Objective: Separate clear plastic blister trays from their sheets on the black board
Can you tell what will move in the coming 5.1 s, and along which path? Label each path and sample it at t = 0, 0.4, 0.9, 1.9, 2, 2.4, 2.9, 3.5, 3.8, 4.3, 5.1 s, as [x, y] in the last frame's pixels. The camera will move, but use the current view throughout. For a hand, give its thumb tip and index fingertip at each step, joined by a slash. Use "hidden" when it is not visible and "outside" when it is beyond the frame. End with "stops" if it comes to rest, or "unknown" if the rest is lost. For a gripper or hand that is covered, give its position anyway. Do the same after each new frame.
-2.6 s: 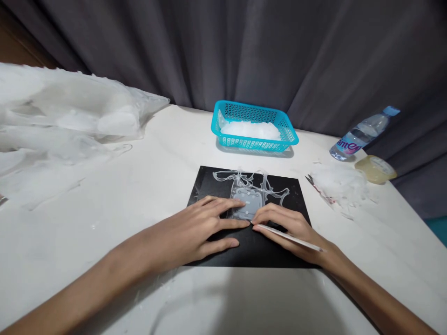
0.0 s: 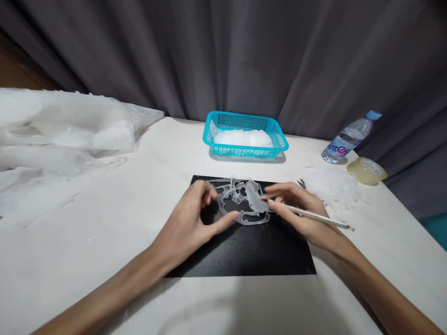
white craft knife: [311, 215] [304, 209] [274, 205] stops
clear plastic blister tray: [255, 197] [232, 209] [231, 219] [218, 270] [218, 270] [228, 243] [232, 232] [246, 236] [239, 246] [207, 192] [224, 188]
stringy clear plastic trim scraps: [239, 199] [252, 206] [252, 206] [244, 202] [244, 200] [243, 199] [243, 199] [243, 199] [241, 197] [253, 200] [299, 193]
left hand: [236, 215]/[221, 203] [242, 211]/[236, 213] [245, 216]/[234, 218] [231, 294]/[218, 260] [227, 297]/[217, 261] [239, 241]/[230, 236] [240, 238]/[235, 234] [242, 239]/[241, 242] [236, 229]/[228, 232] [204, 177]/[198, 186] [216, 182]/[212, 188]
right hand: [271, 204]/[266, 193] [287, 194]/[281, 191] [250, 230]/[247, 213] [262, 200]/[265, 208] [262, 198]/[265, 205] [271, 204]/[270, 192] [253, 241]/[248, 236] [259, 238]/[255, 238] [249, 208]/[249, 185] [270, 187]/[263, 188] [292, 186]/[285, 179]

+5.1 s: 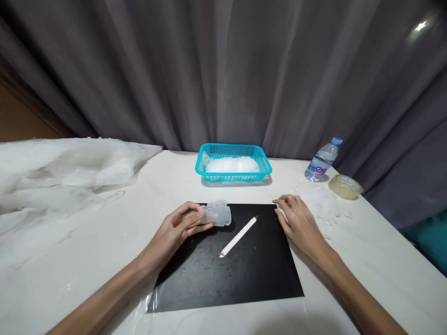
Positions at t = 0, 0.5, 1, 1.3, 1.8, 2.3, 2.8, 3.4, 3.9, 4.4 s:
white craft knife: [238, 237] [250, 236] [260, 217] [260, 221] [248, 219] [248, 220] [245, 220] [249, 221] [258, 223] [267, 220]
clear plastic blister tray: [215, 215] [229, 238] [217, 161] hidden hidden hidden hidden hidden hidden hidden
clear plastic sheet of blister trays: hidden hidden hidden hidden hidden [41, 193] [24, 213] [57, 160] [199, 180] [218, 249]
left hand: [207, 210]/[204, 216] [217, 237]/[214, 236] [225, 160]/[222, 162] [167, 176]/[166, 173] [90, 208]/[93, 209] [49, 182]/[41, 188] [43, 161]/[28, 153] [39, 94]/[43, 106] [207, 195]/[209, 197] [247, 256]/[246, 245]
right hand: [278, 208]/[272, 201] [253, 235]/[252, 232] [260, 224]/[255, 220] [261, 226]/[254, 220] [257, 227]/[252, 221] [258, 227]/[251, 222] [257, 228]/[250, 223] [256, 227]/[251, 223] [259, 226]/[254, 220] [275, 224]/[268, 217]

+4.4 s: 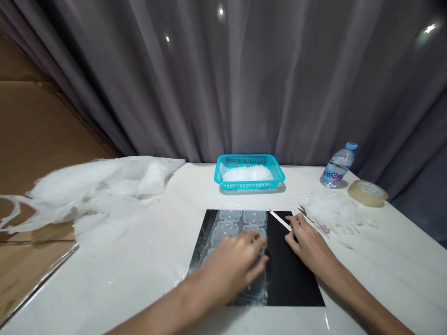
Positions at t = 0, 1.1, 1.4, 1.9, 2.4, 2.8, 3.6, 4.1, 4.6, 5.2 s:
white craft knife: [283, 223] [280, 232] [259, 234] [256, 237] [256, 245] [257, 240] [253, 243] [253, 247] [255, 250] [252, 253]
clear plastic blister tray: [230, 216] [232, 223] stops
left hand: [265, 258]/[264, 248] [251, 258]/[253, 243] [239, 248]/[238, 221] [240, 247]/[239, 223] [240, 246]/[240, 223] [238, 247]/[239, 224] [237, 251]/[238, 222] [239, 251]/[239, 222] [240, 250]/[240, 222] [241, 249]/[237, 216]
right hand: [292, 230]/[284, 222] [269, 226]/[269, 230] [246, 232]/[244, 229] [242, 239]/[243, 238] [244, 244]/[238, 242] [244, 243]/[241, 242] [241, 246]/[238, 245] [240, 245]/[237, 245] [243, 244]/[240, 242] [241, 244]/[236, 239]

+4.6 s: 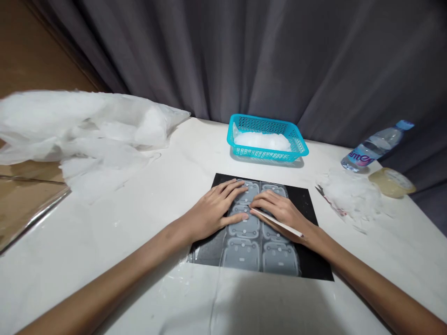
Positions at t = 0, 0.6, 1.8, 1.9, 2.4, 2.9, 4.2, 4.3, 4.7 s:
white craft knife: [277, 222] [271, 224] [295, 220] [299, 220] stops
clear plastic blister tray: [247, 193] [247, 193] [235, 186] [235, 187] [238, 190] [233, 200] [270, 139] [273, 138] hidden
left hand: [248, 218]/[249, 190] [249, 217]/[246, 183] [249, 191]/[244, 193] [251, 193]/[246, 193] [252, 197]/[242, 198] [239, 207]/[239, 198] [256, 233]/[265, 210] [256, 236]/[270, 218] [254, 238]/[268, 224]
right hand: [253, 212]/[249, 210] [250, 212]/[244, 206] [298, 201]/[290, 204] [273, 205]/[275, 203] [252, 205]/[250, 209] [265, 182]/[268, 184] [277, 129]/[279, 140] [281, 124]/[281, 129] [288, 202]/[289, 187]

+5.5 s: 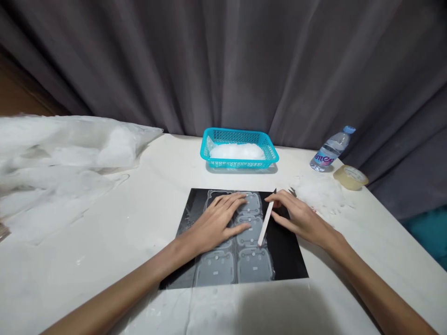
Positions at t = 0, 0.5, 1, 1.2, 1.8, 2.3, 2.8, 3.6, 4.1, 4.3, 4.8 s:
white craft knife: [266, 221] [283, 201] [279, 211] [279, 211] [280, 227] [277, 230] [295, 193] [285, 197] [281, 199] stops
clear plastic blister tray: [249, 204] [250, 202] [250, 202] [250, 202] [250, 202] [250, 202] [255, 189] [244, 200] [246, 199] [246, 203] [244, 204]
left hand: [250, 227]/[251, 203] [252, 226]/[251, 202] [252, 226]/[251, 202] [253, 226]/[251, 202] [253, 225]/[250, 201] [253, 225]/[249, 197] [254, 217]/[244, 178] [255, 196]/[245, 196] [257, 203]/[242, 201] [255, 208]/[240, 205] [255, 210]/[243, 206]
right hand: [271, 212]/[266, 205] [262, 209]/[261, 219] [257, 216]/[257, 216] [257, 216]/[256, 216] [261, 223]/[254, 224] [256, 221]/[246, 213] [268, 188]/[260, 188] [255, 213]/[263, 213] [252, 212]/[253, 211] [252, 217]/[249, 214] [253, 213]/[253, 218]

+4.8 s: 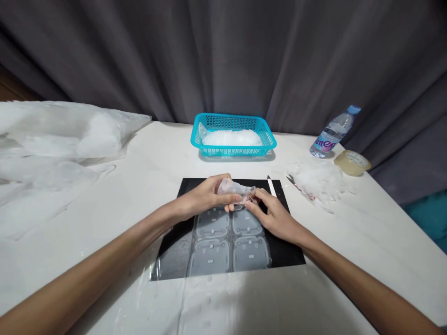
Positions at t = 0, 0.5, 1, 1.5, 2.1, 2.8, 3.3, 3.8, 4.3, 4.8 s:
clear plastic blister tray: [236, 193] [238, 190] [226, 197] [232, 202] [231, 206] [233, 210] [232, 211] [223, 194] [232, 199] [230, 199]
left hand: [247, 198]/[235, 195] [250, 196]/[239, 191] [235, 212]/[228, 203] [241, 197]/[237, 206] [247, 207]/[244, 205] [247, 202]/[240, 205] [249, 206]/[242, 209] [236, 181]/[225, 184] [247, 199]/[239, 193] [245, 203]/[237, 196]
right hand: [246, 202]/[247, 207] [246, 203]/[247, 207] [255, 198]/[257, 202] [248, 205]/[241, 200] [248, 206]/[243, 207] [249, 203]/[246, 205] [249, 203]/[246, 206] [253, 196]/[253, 200] [246, 201]/[241, 190] [245, 205]/[245, 209]

